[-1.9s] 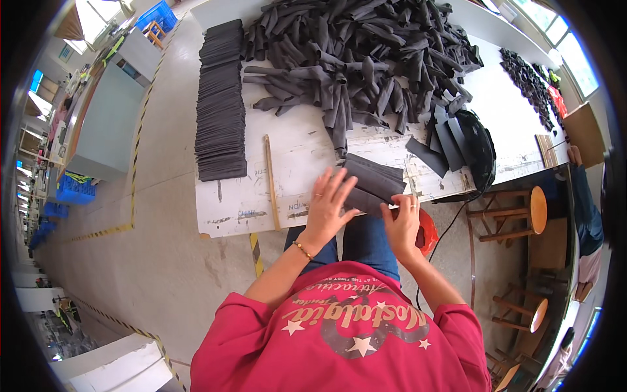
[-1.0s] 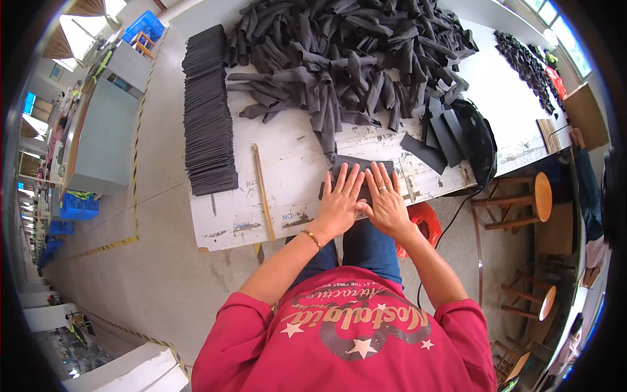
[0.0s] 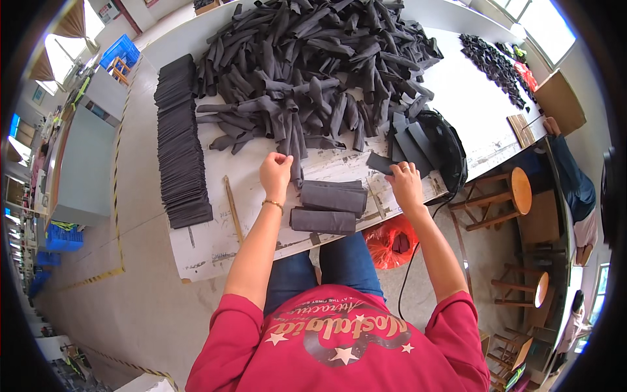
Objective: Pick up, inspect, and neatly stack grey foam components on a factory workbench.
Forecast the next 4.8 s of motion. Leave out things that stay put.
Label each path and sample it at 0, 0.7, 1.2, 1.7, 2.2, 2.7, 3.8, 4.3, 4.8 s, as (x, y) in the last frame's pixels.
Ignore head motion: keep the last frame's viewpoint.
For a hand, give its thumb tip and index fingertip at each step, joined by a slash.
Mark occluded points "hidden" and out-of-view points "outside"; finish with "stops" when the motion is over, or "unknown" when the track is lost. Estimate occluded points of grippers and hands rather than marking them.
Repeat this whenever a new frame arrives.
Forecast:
grey fabric sleeve: (297, 165) (291, 165) (290, 185) (293, 184) (282, 186) (277, 185) (255, 205) (244, 205) (246, 206)
flat black insert strip: (384, 165) (381, 164) (385, 176) (386, 172) (371, 186) (328, 224) (299, 230) (293, 227) (284, 231)
left hand: (291, 155)/(283, 161) (289, 164)/(275, 162) (285, 194)/(289, 193) (287, 197)/(293, 189) (288, 193)/(298, 185) (282, 187)/(290, 178) (289, 195)/(300, 187) (265, 193)/(278, 185) (274, 193)/(287, 185)
right hand: (389, 177)/(393, 170) (387, 175)/(389, 167) (385, 199)/(392, 185) (382, 184)/(394, 171) (370, 191)/(383, 185) (334, 222)/(333, 202) (317, 228)/(315, 209) (310, 231)/(313, 220) (312, 231)/(311, 217)

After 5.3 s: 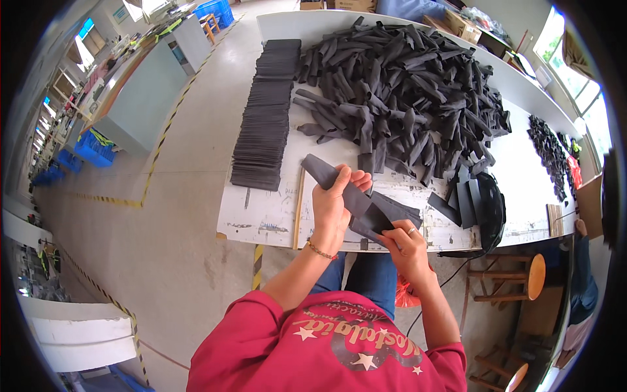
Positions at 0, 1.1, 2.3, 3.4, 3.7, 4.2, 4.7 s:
grey fabric sleeve: (335, 183) (345, 196) (337, 194) (368, 201) (370, 190) (378, 192) (382, 192)
left hand: (345, 167)/(348, 166) (360, 184)/(370, 183) (354, 182)/(367, 179) (349, 191)/(353, 189) (360, 192)/(360, 190) (372, 217)/(372, 220) (374, 228)/(374, 229)
right hand: (382, 238)/(388, 234) (381, 227)/(386, 223) (374, 219)/(379, 214) (386, 222)/(390, 216) (388, 216)/(387, 210) (390, 215)/(382, 215) (390, 215)/(382, 214)

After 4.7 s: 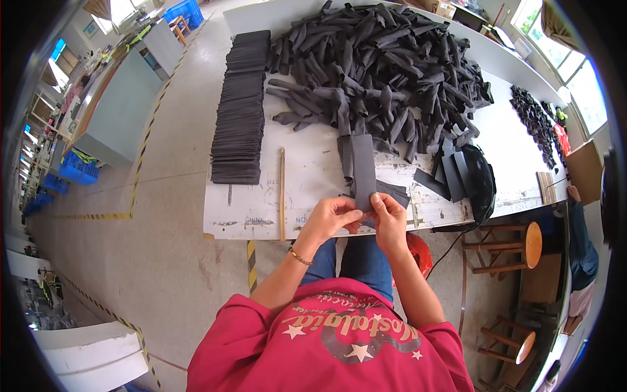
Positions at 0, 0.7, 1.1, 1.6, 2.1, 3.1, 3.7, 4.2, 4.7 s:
grey fabric sleeve: (363, 172) (352, 180) (368, 216) (360, 211) stops
grey fabric sleeve: (345, 152) (345, 152) (345, 152) (345, 152) (339, 157) (334, 166) (334, 167) (344, 173) (334, 169)
flat black insert strip: hidden hidden hidden (461, 168) (460, 166) (384, 205) (382, 204) (391, 202) (378, 196)
left hand: (360, 210)/(360, 211) (337, 175)/(345, 180) (346, 213)/(342, 210) (334, 161)/(327, 167) (333, 156)/(330, 159) (333, 169)/(339, 163) (333, 167)/(334, 166) (343, 175)/(347, 168) (356, 178)/(354, 165)
right hand: (375, 195)/(367, 195) (369, 200)/(362, 201) (391, 221)/(396, 217) (416, 200)/(420, 201) (446, 181)/(451, 176) (385, 217)/(395, 207) (374, 219)/(385, 194) (382, 207)/(386, 196) (368, 205)/(381, 183)

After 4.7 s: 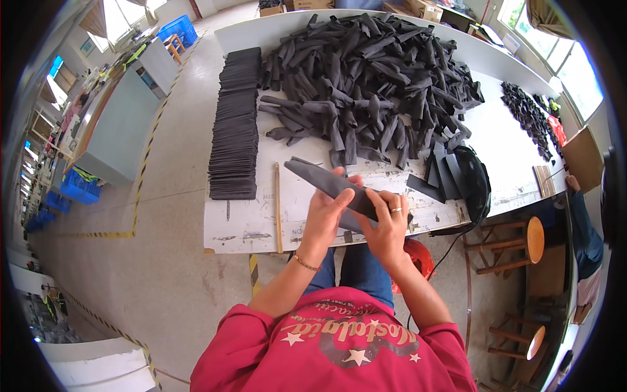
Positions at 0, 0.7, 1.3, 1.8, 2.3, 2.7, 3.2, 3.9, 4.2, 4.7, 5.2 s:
grey fabric sleeve: (323, 180) (306, 184) (303, 188) (306, 190) (306, 189) (306, 189) (307, 189) (299, 188) (304, 192) (318, 189) (337, 192)
flat black insert strip: (366, 204) (343, 206) (343, 202) (345, 206) (338, 205) hidden hidden hidden hidden hidden hidden
left hand: (346, 187)/(345, 176) (336, 183)/(345, 183) (327, 182)/(337, 182) (316, 176)/(328, 173) stops
right hand: (360, 213)/(370, 191) (342, 216)/(346, 202) (350, 216)/(355, 208) (349, 218)/(352, 209) (348, 214)/(354, 211) (347, 213)/(352, 209) (346, 213)/(349, 208) (340, 200)/(342, 200) (341, 195)/(340, 195) (346, 209)/(349, 205) (377, 200)/(374, 196)

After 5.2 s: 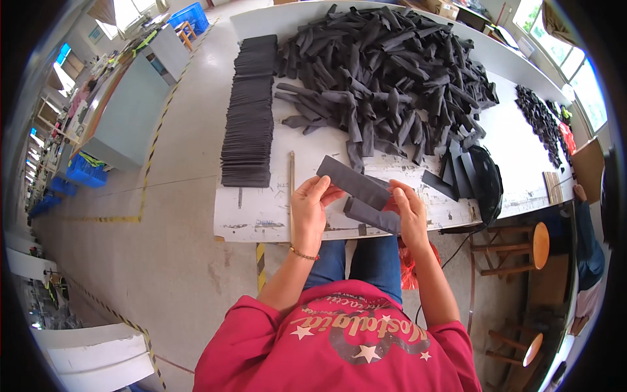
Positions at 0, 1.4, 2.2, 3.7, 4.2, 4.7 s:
grey fabric sleeve: (354, 183) (370, 214) stops
grey fabric sleeve: (356, 157) (356, 157) (345, 154) (349, 173) (353, 179) (355, 181)
flat black insert strip: (440, 185) (431, 185) (428, 190) (387, 203) (401, 207) (398, 202)
left hand: (326, 177)/(328, 177) (350, 159)/(344, 160) (336, 157)/(334, 158) (351, 177)/(355, 168) (348, 175)/(356, 171) (357, 182)/(363, 171)
right hand: (394, 193)/(391, 188) (431, 194)/(436, 191) (430, 202)/(434, 197) (378, 216)/(383, 192) (389, 213)/(387, 196) (388, 209)/(389, 188)

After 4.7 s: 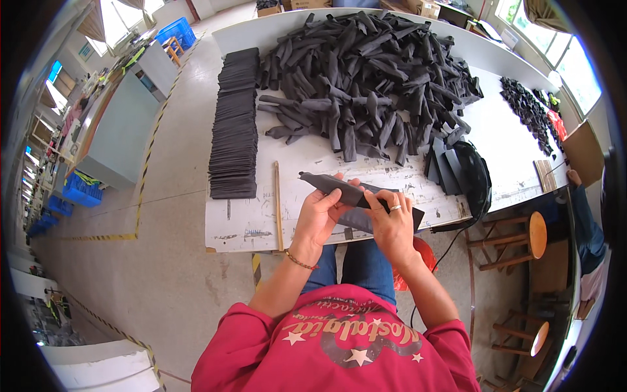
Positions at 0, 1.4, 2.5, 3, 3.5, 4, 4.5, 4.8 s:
grey fabric sleeve: (331, 186) (302, 187) (345, 211) (345, 215) (343, 211) (298, 190) stops
flat black insert strip: (377, 204) (345, 205) (339, 243) (335, 251) (334, 249) (336, 219) (345, 211) (344, 209)
left hand: (337, 187)/(343, 177) (331, 181)/(337, 180) (357, 222)/(366, 224) (357, 228)/(365, 231) (355, 224)/(365, 226) (304, 177)/(314, 171) (297, 177)/(314, 169) (304, 180)/(320, 174)
right hand: (370, 212)/(369, 191) (352, 220)/(355, 210) (356, 190)/(363, 187) (353, 196)/(356, 200) (364, 190)/(367, 180) (336, 231)/(341, 221) (348, 220)/(352, 216) (347, 219)/(349, 214)

